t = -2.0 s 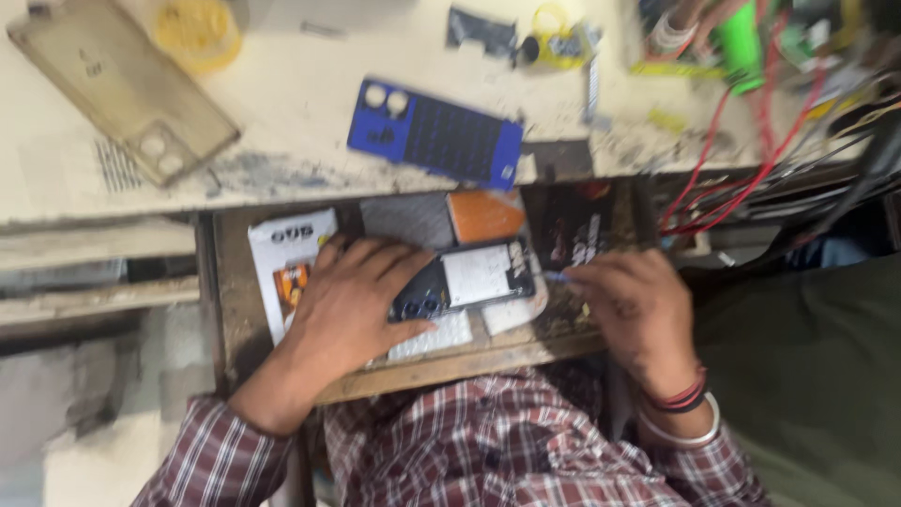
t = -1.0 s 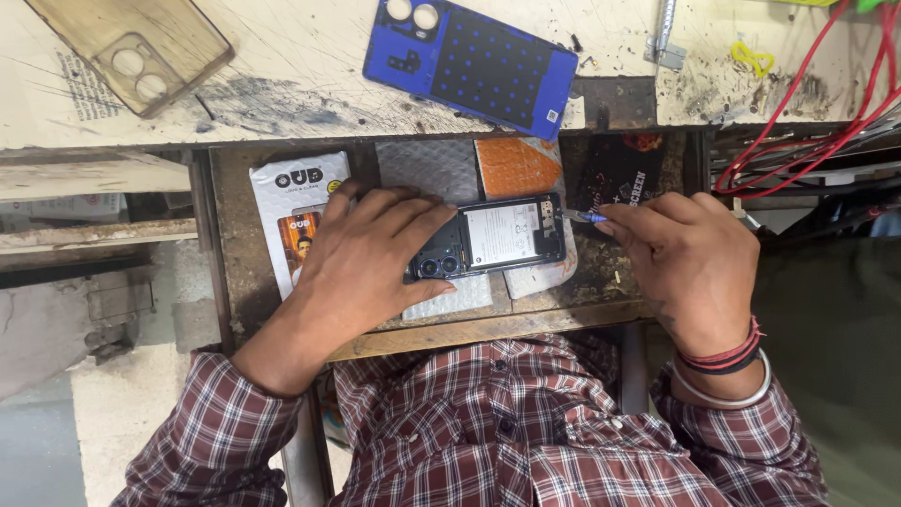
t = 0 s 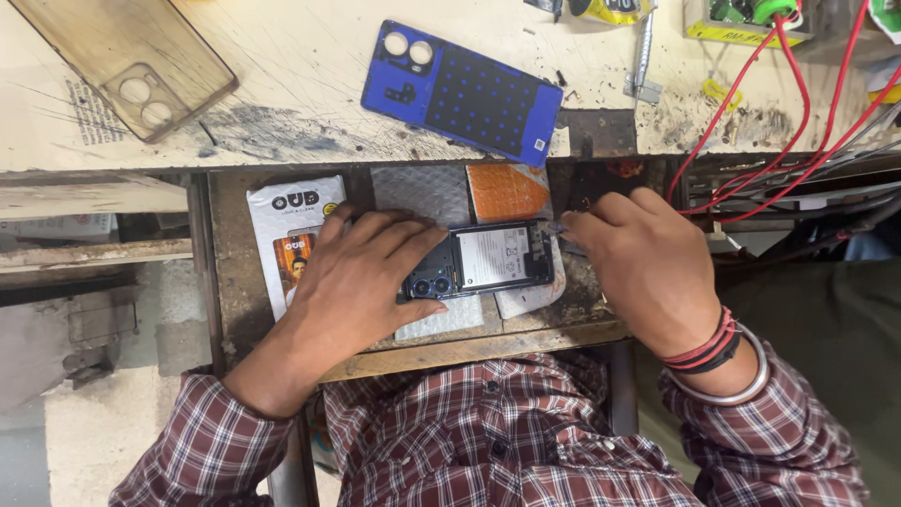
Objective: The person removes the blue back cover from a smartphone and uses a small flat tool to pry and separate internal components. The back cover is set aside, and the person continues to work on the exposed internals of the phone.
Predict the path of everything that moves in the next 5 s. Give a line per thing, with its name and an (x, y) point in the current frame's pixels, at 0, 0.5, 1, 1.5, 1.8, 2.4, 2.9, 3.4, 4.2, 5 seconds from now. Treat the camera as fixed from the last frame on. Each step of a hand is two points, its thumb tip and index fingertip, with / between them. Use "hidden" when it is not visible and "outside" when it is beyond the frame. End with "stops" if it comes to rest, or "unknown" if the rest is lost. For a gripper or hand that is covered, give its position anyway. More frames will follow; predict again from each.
blue precision screwdriver: (560, 230) (547, 208) (536, 189) (524, 170) (521, 166) (517, 163) (524, 174) (521, 169) (522, 167) (528, 180)
opened smartphone: (476, 259) (470, 256) (462, 251) stops
left hand: (439, 313)/(435, 229) (431, 307)/(430, 224) (423, 299)/(426, 213) (422, 291)/(425, 207) (424, 293)/(427, 210) (423, 292)/(425, 211) (420, 294)/(421, 213) (418, 293)/(420, 214) (418, 293)/(421, 212) (420, 301)/(420, 221)
right hand: (584, 242)/(566, 224) (552, 242)/(567, 237) (548, 229)/(558, 226) (535, 222)/(547, 215) (531, 229)/(545, 216) (534, 232)/(538, 222) (536, 218)/(547, 213) (534, 228)/(546, 219) (544, 229)/(546, 217) (558, 231)/(543, 216)

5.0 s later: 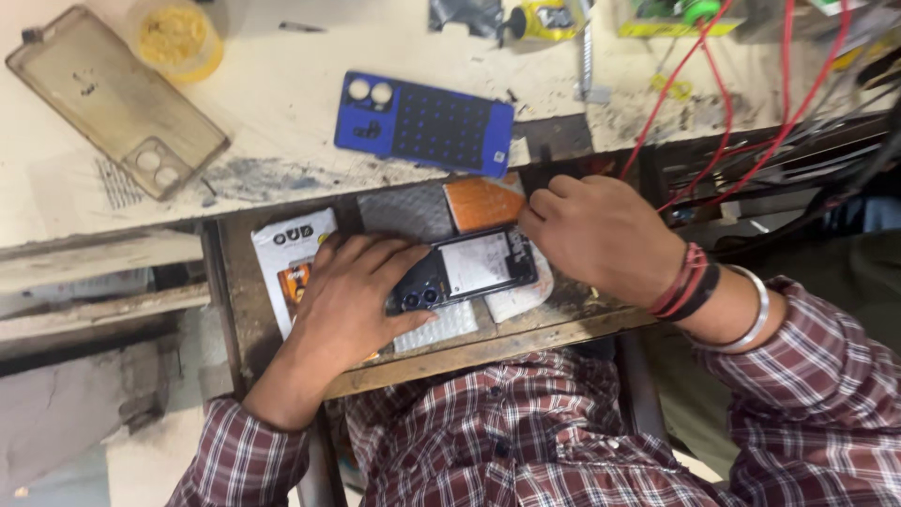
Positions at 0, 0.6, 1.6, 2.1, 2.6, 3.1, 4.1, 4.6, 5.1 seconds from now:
blue precision screwdriver: (512, 194) (557, 229) (539, 245) (554, 242) (556, 243) (559, 241) (544, 243) (526, 237) (520, 235)
blue phone back cover: (424, 125) (424, 125) (424, 125) (424, 125) (424, 125) (424, 125) (424, 125) (374, 117) (371, 88)
left hand: (429, 321)/(420, 246) (436, 333)/(426, 252) (468, 297)/(465, 243) (481, 306)/(481, 251) (484, 305)/(485, 249) (488, 305)/(486, 250) (412, 180)/(430, 174) (343, 132)/(363, 121) (364, 84)/(373, 64)
right hand: (548, 238)/(532, 226) (576, 236)/(557, 219) (552, 255)/(550, 239) (567, 253)/(563, 233) (570, 253)/(564, 231) (569, 252)/(567, 230) (551, 246)/(551, 230) (536, 242)/(535, 228) (533, 241)/(529, 228)

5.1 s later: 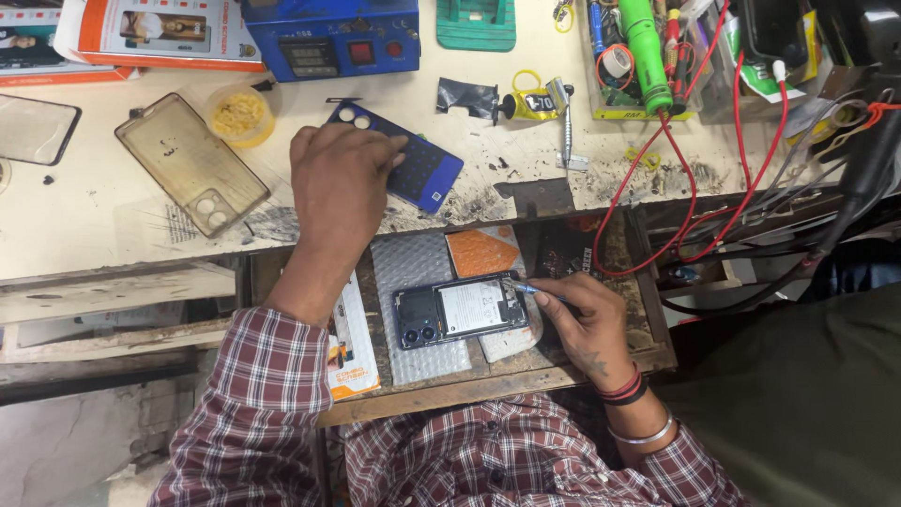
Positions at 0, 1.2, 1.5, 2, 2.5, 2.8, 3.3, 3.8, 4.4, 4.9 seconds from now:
blue precision screwdriver: (528, 289) (632, 309) (611, 284) (604, 297) (584, 309) (580, 301) (561, 300) (565, 297) (558, 290) (557, 284)
opened smartphone: (460, 310) (478, 321) (480, 324) (484, 324) (484, 319) (484, 315) (484, 309) (481, 306) stops
left hand: (393, 155)/(401, 139) (497, 359)/(502, 293) (499, 361)/(502, 297) (503, 362)/(507, 297) (500, 359)/(503, 296) (498, 356)/(499, 292) (491, 349)/(495, 285) (490, 344)/(494, 282) stops
right hand: (540, 295)/(536, 282) (616, 304)/(623, 296) (596, 286)/(640, 257) (584, 300)/(621, 272) (568, 301)/(566, 287) (544, 293)/(558, 279) (542, 299)/(549, 286) (546, 294)/(549, 285) (552, 290)/(545, 276) (542, 289)/(540, 271)

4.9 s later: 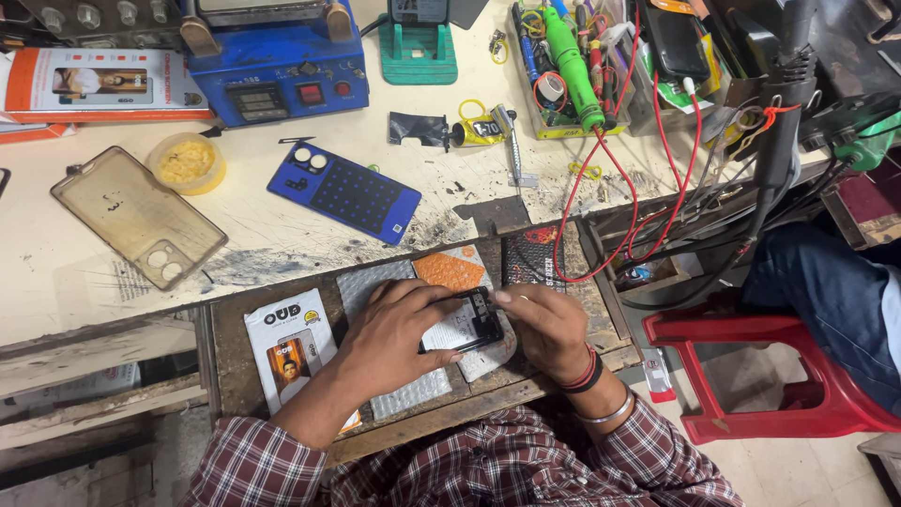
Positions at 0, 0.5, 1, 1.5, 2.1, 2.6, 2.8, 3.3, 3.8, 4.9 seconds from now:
blue precision screwdriver: (517, 299) (508, 301) (490, 320) (520, 295) (495, 292) (495, 291) (499, 297) (505, 290) (510, 286) (507, 295)
left hand: (455, 364)/(455, 306) (456, 364)/(456, 307) (461, 366)/(462, 305) (457, 368)/(458, 309) (448, 367)/(450, 306) (450, 367)/(452, 308) (451, 368)/(455, 307) (453, 375)/(456, 311) (463, 370)/(459, 308) (455, 348)/(454, 345)
right hand: (503, 306)/(499, 289) (515, 312)/(508, 295) (500, 323)/(488, 307) (502, 307)/(494, 291) (499, 295)/(486, 276) (504, 299)/(493, 285) (504, 302)/(497, 291) (513, 292)/(504, 273) (524, 281)/(522, 252) (511, 286)/(521, 265)

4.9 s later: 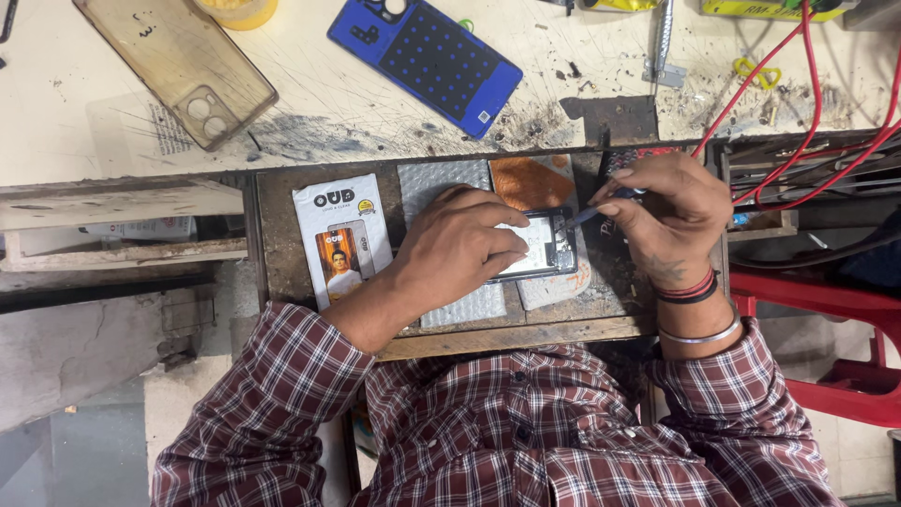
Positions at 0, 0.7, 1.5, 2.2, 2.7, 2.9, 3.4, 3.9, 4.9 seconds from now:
blue precision screwdriver: (593, 211) (583, 229) (585, 211) (572, 212) (562, 206) (557, 208) (554, 209) (545, 211) (563, 214)
left hand: (516, 258)/(515, 254) (519, 256)/(518, 250) (528, 234)/(527, 225) (388, 19)/outside outside outside outside outside (472, 183)/(465, 175)
right hand: (602, 201)/(621, 178) (594, 237)/(591, 227) (592, 216)/(584, 198) (583, 207)/(578, 184) (562, 211)/(556, 187) (556, 216)/(547, 192) (549, 220)/(542, 195) (544, 220)/(539, 196) (571, 221)/(557, 203)

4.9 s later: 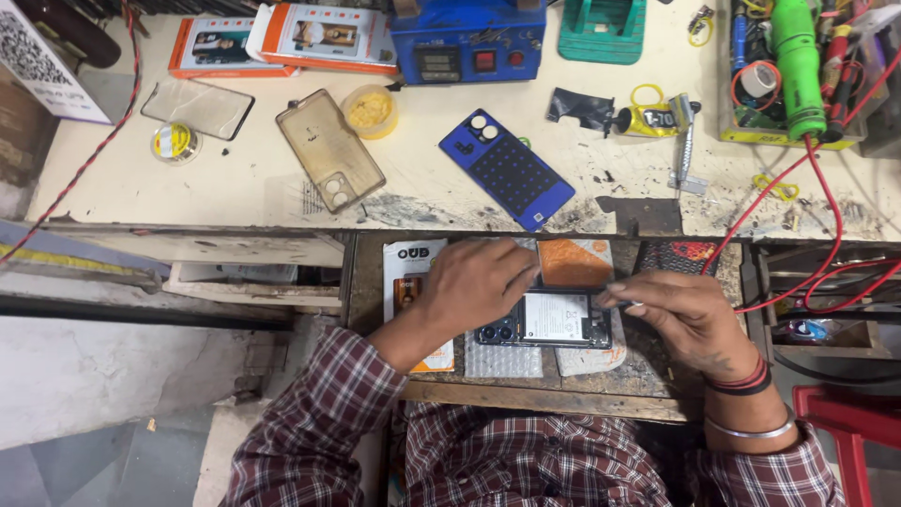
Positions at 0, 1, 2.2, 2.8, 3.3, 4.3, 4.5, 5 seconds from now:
blue precision screwdriver: (619, 304) (645, 320) (698, 284) (674, 279) (677, 274) (678, 275) (681, 288) (670, 297)
opened smartphone: (543, 318) (564, 331) (558, 332) (547, 328) (545, 324) (554, 315) stops
left hand: (536, 268)/(531, 261) (568, 331)/(572, 315) (585, 328)/(590, 321) (575, 319)/(594, 299) (582, 311)/(596, 293) (519, 303)/(502, 286) outside outside
right hand: (627, 311)/(614, 293) (657, 323)/(659, 304) (717, 280)/(744, 252) (688, 269)/(709, 248) (691, 263)/(710, 241) (689, 267)/(711, 243) (688, 274)/(713, 253) (665, 293)/(686, 267)

